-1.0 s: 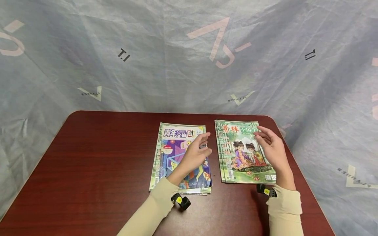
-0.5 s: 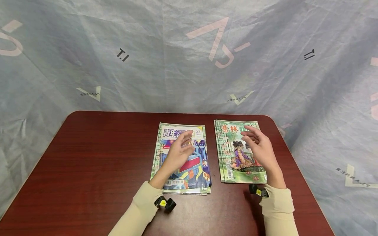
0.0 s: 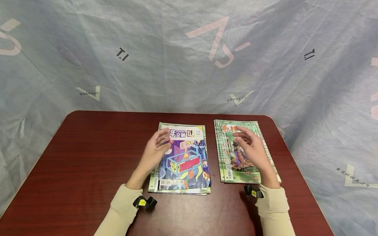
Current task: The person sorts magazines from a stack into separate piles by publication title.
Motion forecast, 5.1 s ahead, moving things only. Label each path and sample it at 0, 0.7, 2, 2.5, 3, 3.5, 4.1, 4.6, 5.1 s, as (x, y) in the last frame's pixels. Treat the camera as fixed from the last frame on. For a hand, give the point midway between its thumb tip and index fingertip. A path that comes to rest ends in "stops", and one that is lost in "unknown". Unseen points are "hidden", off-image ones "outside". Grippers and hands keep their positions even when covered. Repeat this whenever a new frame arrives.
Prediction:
left hand: (170, 136) (159, 136) (159, 144) (161, 145) (162, 145) (164, 148) stops
right hand: (237, 132) (220, 137) (205, 150) (204, 151) (204, 152) (205, 152) (208, 149) stops

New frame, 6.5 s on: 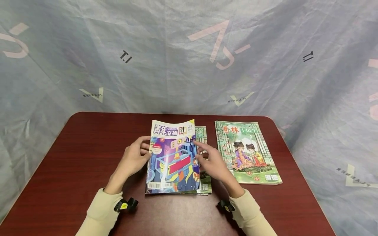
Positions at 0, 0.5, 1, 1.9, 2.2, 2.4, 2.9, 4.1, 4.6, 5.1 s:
purple illustrated magazine: (173, 155) (158, 154) (144, 154) (127, 153) (123, 152) (121, 153) (121, 157) (122, 159) stops
left hand: (151, 146) (136, 145) (122, 144) (102, 143) (98, 143) (96, 144) (97, 147) stops
right hand: (194, 149) (180, 148) (166, 149) (147, 149) (142, 151) (141, 152) (141, 154) (142, 155) (143, 156) (145, 155)

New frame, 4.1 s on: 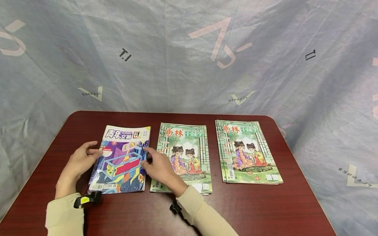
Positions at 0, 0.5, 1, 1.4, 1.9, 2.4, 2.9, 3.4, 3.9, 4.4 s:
left hand: (97, 147) (98, 147) (97, 146) (100, 143) (110, 139) (122, 139) (134, 140) (141, 141) (147, 143) (150, 145)
right hand: (141, 155) (143, 155) (145, 155) (147, 154) (154, 149) (163, 148) (174, 147) (181, 148) (190, 148) (194, 148)

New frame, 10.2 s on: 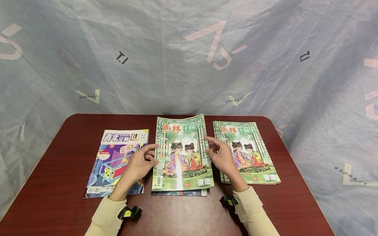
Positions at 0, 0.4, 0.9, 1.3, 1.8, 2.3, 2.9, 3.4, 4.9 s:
green magazine with two girls on the cover: (182, 153) (184, 152) (196, 149) (208, 148) (223, 146) (234, 149) (247, 149) (251, 151) (250, 154)
left hand: (159, 153) (160, 153) (172, 150) (185, 149) (199, 147) (212, 150) (224, 153) (226, 152) (227, 155)
right hand: (205, 144) (207, 143) (219, 140) (232, 139) (247, 138) (258, 142) (271, 141) (274, 141) (271, 146)

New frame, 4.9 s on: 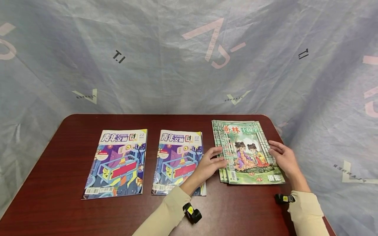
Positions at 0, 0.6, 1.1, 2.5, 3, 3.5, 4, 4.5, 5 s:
left hand: (226, 154) (224, 154) (220, 153) (180, 148) (165, 146) (160, 146) (158, 148) (160, 152) (161, 152)
right hand: (270, 145) (269, 146) (270, 144) (249, 143) (235, 146) (218, 149) (208, 154) (205, 155) (202, 157)

